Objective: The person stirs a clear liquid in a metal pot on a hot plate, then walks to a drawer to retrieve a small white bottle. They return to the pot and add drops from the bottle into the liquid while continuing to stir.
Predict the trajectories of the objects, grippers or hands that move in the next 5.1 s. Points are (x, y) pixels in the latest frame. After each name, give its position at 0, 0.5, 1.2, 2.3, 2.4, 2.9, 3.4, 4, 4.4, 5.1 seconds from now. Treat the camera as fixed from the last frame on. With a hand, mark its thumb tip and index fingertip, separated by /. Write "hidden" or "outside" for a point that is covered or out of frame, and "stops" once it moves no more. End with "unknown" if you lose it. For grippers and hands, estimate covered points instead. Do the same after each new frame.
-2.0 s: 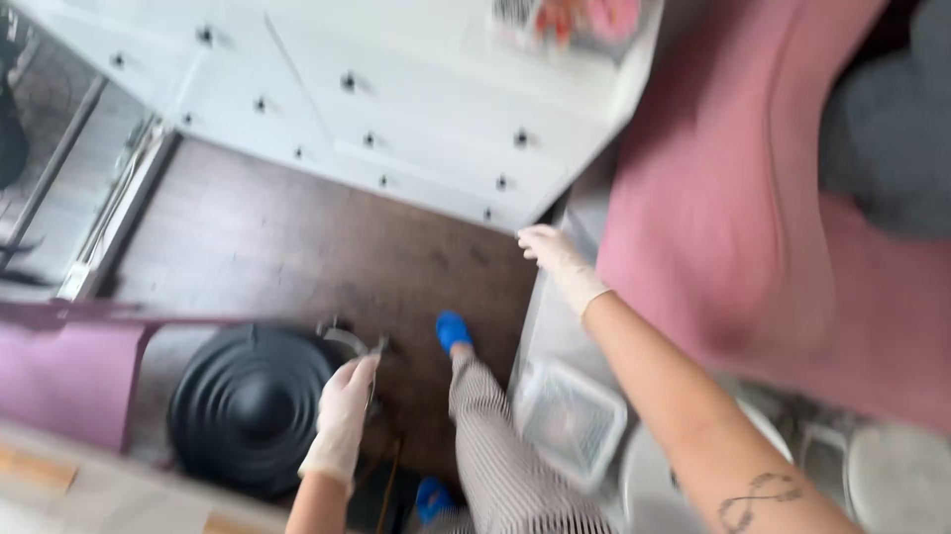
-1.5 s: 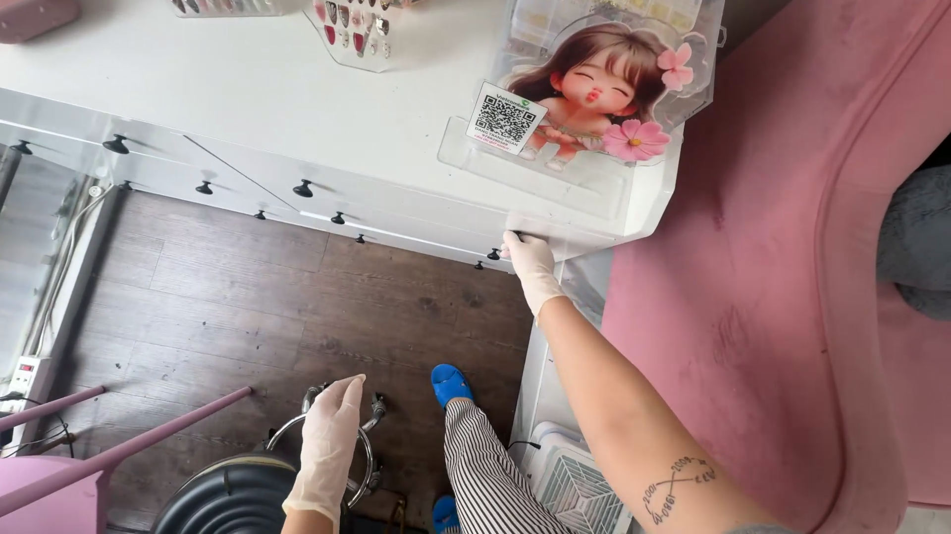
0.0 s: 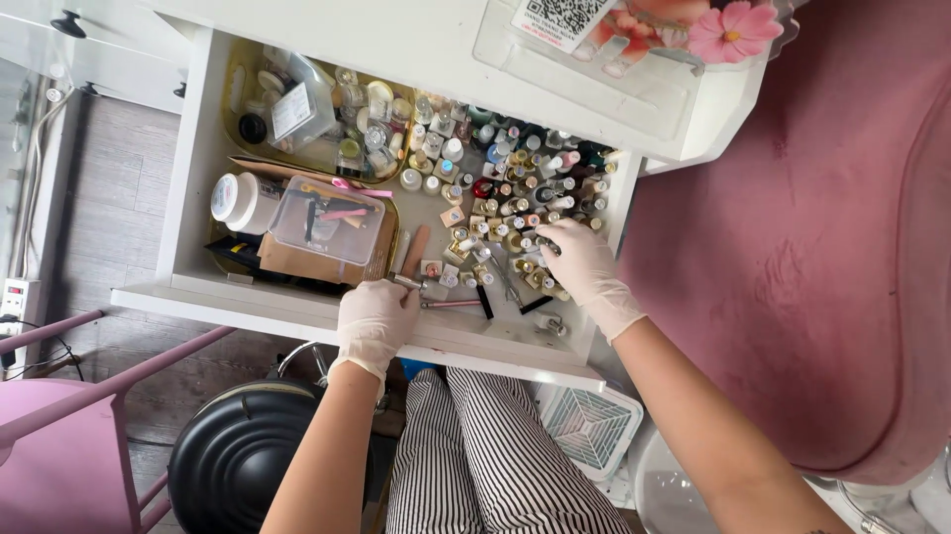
white bottle with pink label: hidden hidden (465, 158) (460, 150) (451, 145) hidden hidden hidden hidden hidden
square white polish bottle with gold lettering: hidden hidden hidden hidden hidden hidden hidden hidden (582, 180) (580, 207)
left hand: (416, 293)/(405, 302) (411, 289)/(399, 292) (407, 287)/(399, 300) (405, 284)/(398, 294) stops
right hand: (544, 245)/(540, 231) (546, 210)/(545, 204) (499, 175)/(499, 157) (479, 159)/(468, 151) (468, 155)/(456, 151) (449, 168)/(443, 160) (590, 173)/(586, 158) (549, 167)/(556, 162) (626, 206)/(634, 200) (625, 225)/(628, 217)

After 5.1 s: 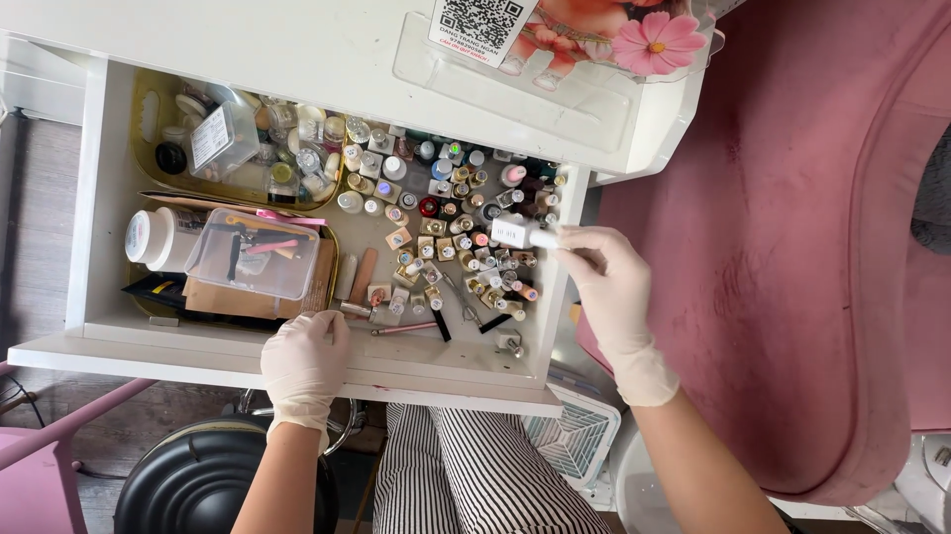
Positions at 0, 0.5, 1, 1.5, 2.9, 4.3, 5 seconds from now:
square white polish bottle with gold lettering: (513, 233) (500, 176) hidden hidden hidden hidden hidden
small white polish bottle with black lettering: hidden hidden hidden hidden hidden (494, 281) (576, 373)
left hand: (336, 316)/(333, 324) (333, 315)/(331, 326) (333, 315)/(330, 324) (333, 314)/(332, 325) (332, 314)/(331, 328) (352, 317)/(350, 314) (622, 397)/(584, 344)
right hand: (561, 251)/(563, 242) (512, 192)/(500, 187) (496, 191)/(486, 185) (563, 238)/(555, 228) (541, 249)/(545, 239) (507, 296)/(516, 294) (509, 426)/(490, 428)

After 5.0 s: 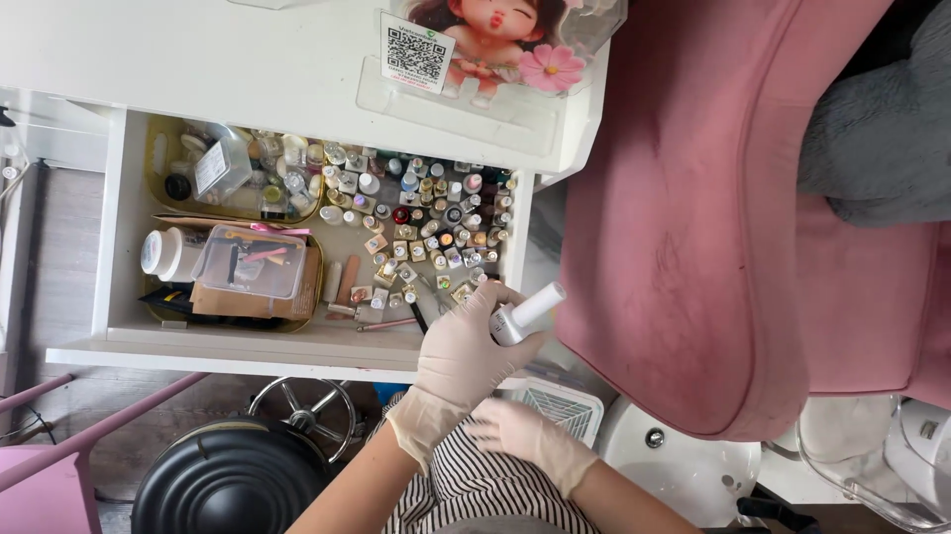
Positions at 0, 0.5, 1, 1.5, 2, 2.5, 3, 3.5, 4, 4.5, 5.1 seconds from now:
white drawer of nail supplies: (305, 252) (316, 222) (319, 190) (319, 190) (319, 190) (319, 190) (319, 190) (321, 189) (424, 183) (601, 294) hidden
small white polish bottle with black lettering: (508, 325) (488, 324) (472, 396) (536, 493) outside outside outside (362, 345) (368, 321) (591, 448) outside
white brush cap: (541, 301) (510, 315) (546, 385) (609, 505) outside outside outside (381, 345) (386, 309) (612, 439) outside
left hand: (544, 340)/(515, 303) (513, 344)/(502, 312) (496, 427)/(491, 398) (532, 527)/(536, 479) outside outside outside/(581, 533) (393, 355)/(396, 323) (403, 347)/(401, 324) (595, 489)/(599, 459) outside
right hand: (484, 406)/(468, 410) (493, 312)/(477, 305) (659, 334)/(594, 410) (585, 533)/(599, 482) outside outside outside (490, 225)/(457, 212) (500, 220)/(480, 207) outside outside

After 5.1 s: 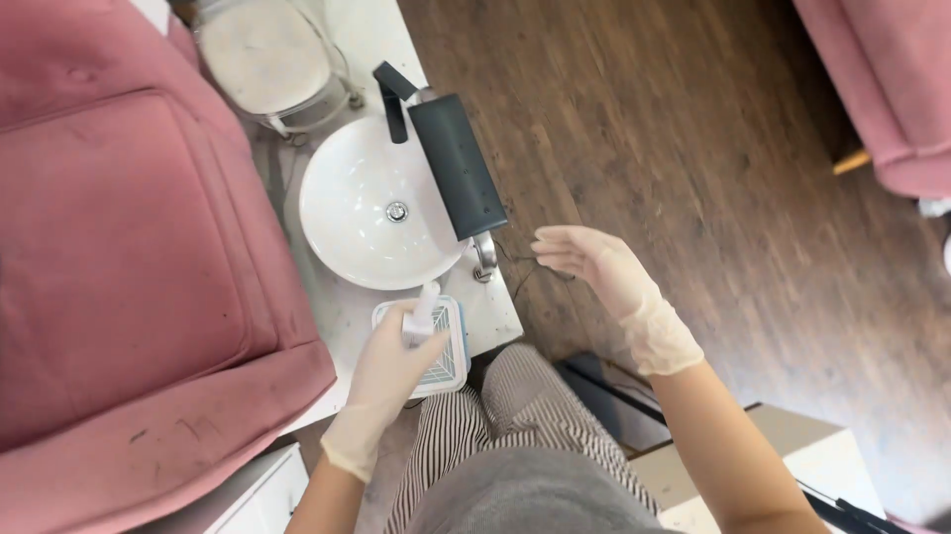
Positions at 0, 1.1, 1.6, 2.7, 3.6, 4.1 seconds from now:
small white polish bottle with black lettering: (418, 326) outside outside outside outside outside
white brush cap: (428, 298) outside outside outside outside outside
left hand: (449, 343)/(434, 317) outside outside outside outside outside
right hand: (578, 237)/(547, 239) (857, 48)/(828, 57) outside outside outside outside

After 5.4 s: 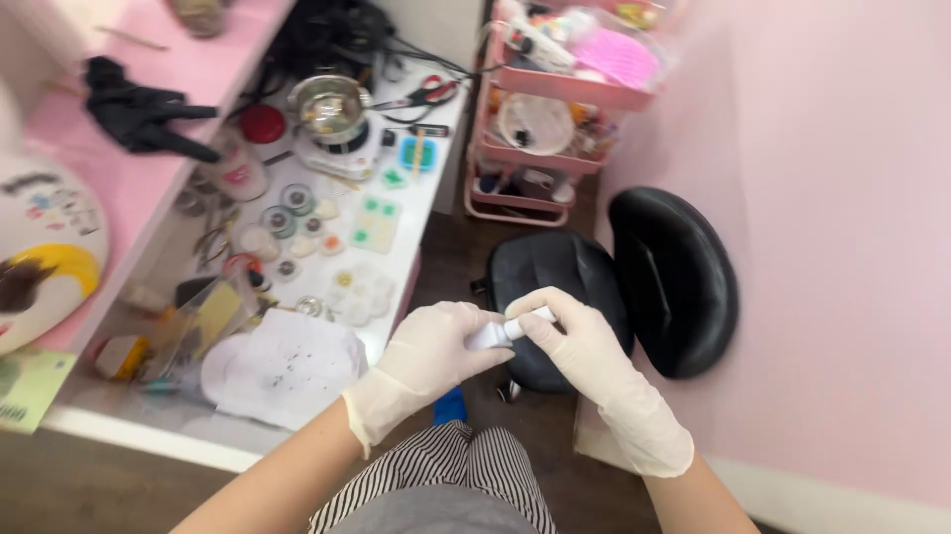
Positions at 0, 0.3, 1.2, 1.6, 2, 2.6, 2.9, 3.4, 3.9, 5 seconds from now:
small white polish bottle with black lettering: (487, 337) (458, 291) (353, 106) (337, 101) (332, 93) (354, 100) (356, 97) (340, 85) (339, 99) (337, 93)
white brush cap: (530, 320) (491, 260) (369, 81) (352, 45) (344, 33) (362, 78) (369, 86) (355, 69) (350, 48) (349, 48)
left hand: (507, 357)/(504, 325) (482, 302)/(473, 276) (370, 102)/(352, 87) (352, 94)/(329, 86) (345, 85)/(323, 78) (364, 100)/(341, 91) (350, 105)/(344, 102) (344, 93)/(325, 81) (351, 99)/(326, 92) (349, 96)/(323, 83)
right hand: (522, 321)/(516, 312) (480, 269)/(476, 262) (367, 89)/(359, 91) (349, 52)/(342, 54) (343, 40)/(334, 42) (360, 82)/(354, 83) (367, 91)/(362, 93) (354, 76)/(344, 76) (349, 55)/(341, 55) (348, 57)/(339, 55)

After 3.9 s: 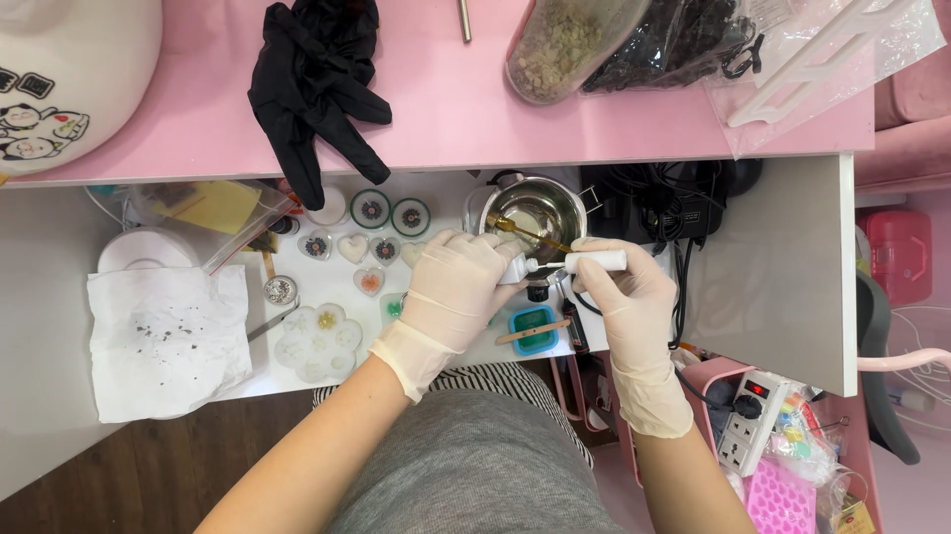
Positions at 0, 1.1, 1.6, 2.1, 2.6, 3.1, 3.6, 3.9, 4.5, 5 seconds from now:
small white polish bottle with black lettering: (514, 268) (517, 268) (525, 267) (512, 260) (503, 255) (491, 247) (484, 249) stops
white brush cap: (596, 261) (595, 260) (560, 259) (574, 251) (618, 250) (580, 273) (579, 269) (597, 264) (603, 272) (565, 272)
left hand: (520, 286)/(518, 248) (520, 286)/(524, 246) (507, 264)/(506, 260) (512, 275)/(519, 244) (505, 268)/(511, 239) (500, 252)/(504, 223) (496, 264)/(499, 221) stops
right hand: (582, 265)/(583, 248) (580, 264)/(580, 245) (549, 263)/(546, 249) (562, 256)/(560, 240) (603, 253)/(601, 236) (567, 273)/(579, 255) (565, 268)/(576, 255) (591, 259)/(589, 258) (592, 266)/(598, 255) (553, 272)/(559, 256)

